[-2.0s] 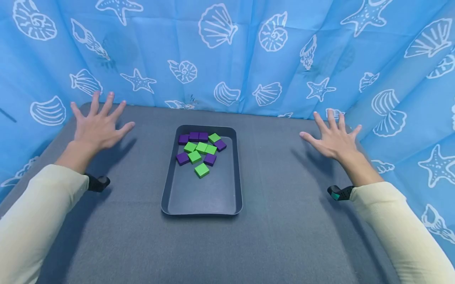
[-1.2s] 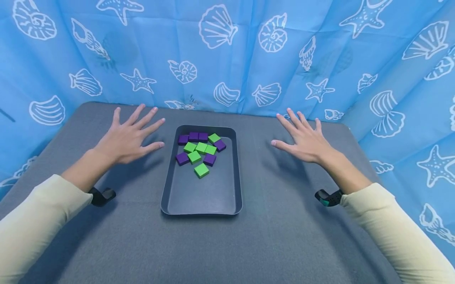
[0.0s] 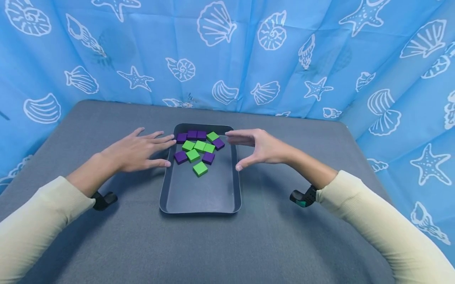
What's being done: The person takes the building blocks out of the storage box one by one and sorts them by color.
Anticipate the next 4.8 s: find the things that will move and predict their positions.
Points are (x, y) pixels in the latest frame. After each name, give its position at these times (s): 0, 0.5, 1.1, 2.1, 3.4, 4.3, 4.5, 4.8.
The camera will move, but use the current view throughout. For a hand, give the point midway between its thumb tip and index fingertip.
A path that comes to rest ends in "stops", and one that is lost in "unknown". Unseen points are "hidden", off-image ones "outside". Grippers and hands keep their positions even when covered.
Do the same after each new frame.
green square block: (200, 168) (200, 168) (200, 168) (200, 168) (224, 155) (274, 147) (282, 148) (287, 149)
right hand: (234, 151) (225, 159) (212, 163) (204, 164) (230, 152) (281, 145) (289, 146) (294, 148)

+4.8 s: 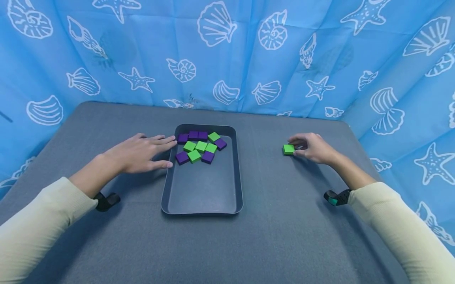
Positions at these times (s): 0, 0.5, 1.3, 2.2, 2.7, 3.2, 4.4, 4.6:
right hand: (296, 148) (299, 149) (300, 149) (299, 149) (293, 144) (263, 134) (223, 141) (222, 141)

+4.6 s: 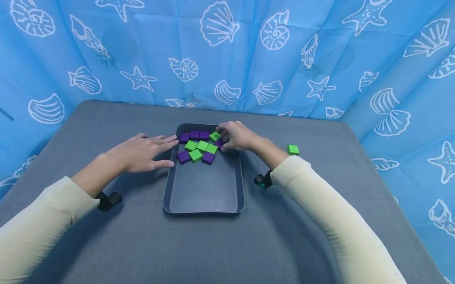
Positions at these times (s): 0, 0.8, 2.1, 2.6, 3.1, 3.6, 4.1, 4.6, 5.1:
purple square block: (220, 144) (224, 144) (284, 164) (297, 169) stops
right hand: (223, 141) (227, 141) (288, 162) (301, 168) (302, 170) (301, 170) (282, 142) (241, 131) (223, 131)

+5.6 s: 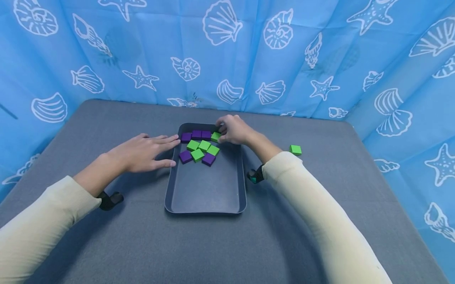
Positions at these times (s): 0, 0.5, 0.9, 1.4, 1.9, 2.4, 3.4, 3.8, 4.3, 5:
green square block: (216, 136) (216, 137) (222, 132) (237, 130) (262, 138) (277, 144) (282, 148) stops
right hand: (221, 134) (221, 135) (226, 130) (242, 128) (267, 136) (282, 143) (289, 146) (281, 137) (254, 131) (223, 147)

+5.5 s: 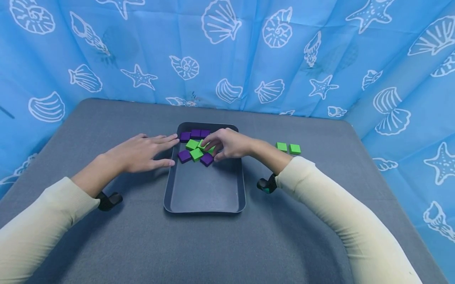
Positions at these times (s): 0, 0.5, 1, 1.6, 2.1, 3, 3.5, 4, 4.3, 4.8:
purple square block: (207, 159) (206, 160) (206, 159) (228, 152) (255, 158) (284, 170) stops
right hand: (212, 154) (211, 157) (210, 155) (233, 149) (261, 156) (291, 169) (293, 170) (283, 157) (266, 142) (235, 141)

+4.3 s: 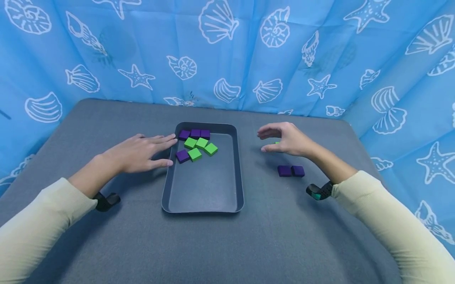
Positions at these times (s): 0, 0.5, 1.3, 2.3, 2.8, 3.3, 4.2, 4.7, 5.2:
green square block: (211, 148) (211, 148) (210, 149) (212, 145) (233, 135) (258, 135) (267, 144) stops
right hand: (264, 142) (233, 141) (214, 145) (217, 142) (239, 132) (264, 133) (274, 142) (273, 143) (260, 130)

